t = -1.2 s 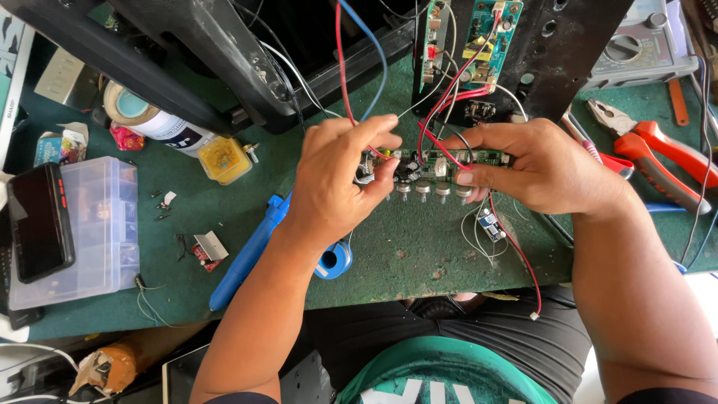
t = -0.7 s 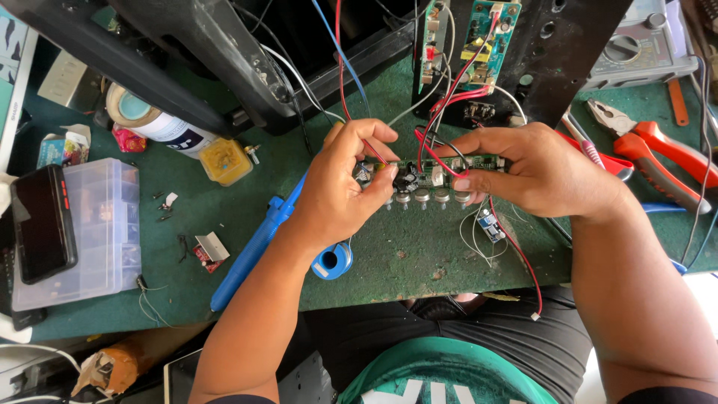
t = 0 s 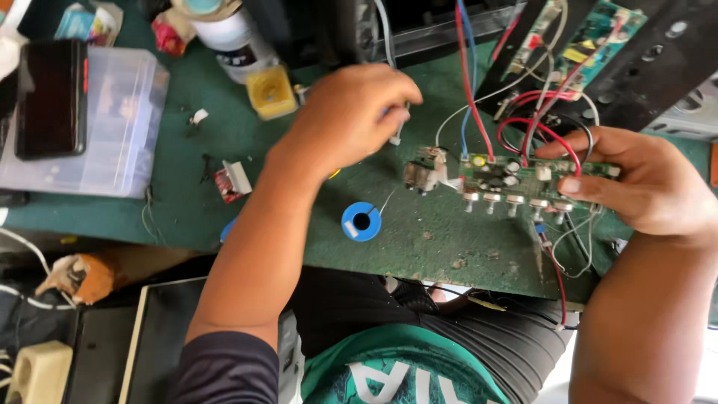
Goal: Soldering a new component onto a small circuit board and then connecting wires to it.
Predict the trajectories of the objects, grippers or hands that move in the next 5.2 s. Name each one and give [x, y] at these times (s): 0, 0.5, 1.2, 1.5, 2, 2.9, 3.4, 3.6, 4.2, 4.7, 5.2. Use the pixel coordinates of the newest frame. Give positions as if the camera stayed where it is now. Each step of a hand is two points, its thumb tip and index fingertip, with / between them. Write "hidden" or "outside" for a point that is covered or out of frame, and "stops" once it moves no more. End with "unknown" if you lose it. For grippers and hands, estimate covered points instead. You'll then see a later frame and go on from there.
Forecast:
green circuit board with knobs: [527, 182] [502, 175] [508, 170] [509, 171] [505, 171] [503, 179] [498, 178] [503, 178] [502, 182] [503, 180] [488, 186]
blue desoldering pump with yellow cap: [243, 228] [243, 228] [243, 228] [243, 228] [243, 228] [316, 175] [267, 165] [252, 155] [258, 163] [239, 171] [239, 171]
white and black cable with white plug: [389, 54] [383, 59] [403, 53] [393, 56] [379, 65] [411, 72] [411, 72] [411, 72] [411, 72] [419, 98] [506, 83]
left hand: [403, 119]/[416, 108] [377, 133]/[398, 136] [424, 137]/[441, 137] [425, 192]/[428, 151] [402, 187]/[411, 146] [340, 167]/[343, 134] [271, 150]/[304, 143] [263, 154]/[280, 132] [318, 151]/[320, 127] [358, 159]/[366, 150] [435, 136]/[435, 134]
right hand: [562, 190]/[543, 158] [545, 191]/[528, 154] [566, 156]/[525, 145] [569, 157]/[531, 157] [560, 160]/[532, 162] [557, 170]/[519, 168] [550, 174]/[515, 168] [554, 173]/[517, 167] [547, 176]/[518, 178] [588, 180]/[524, 169] [536, 224]/[507, 172]

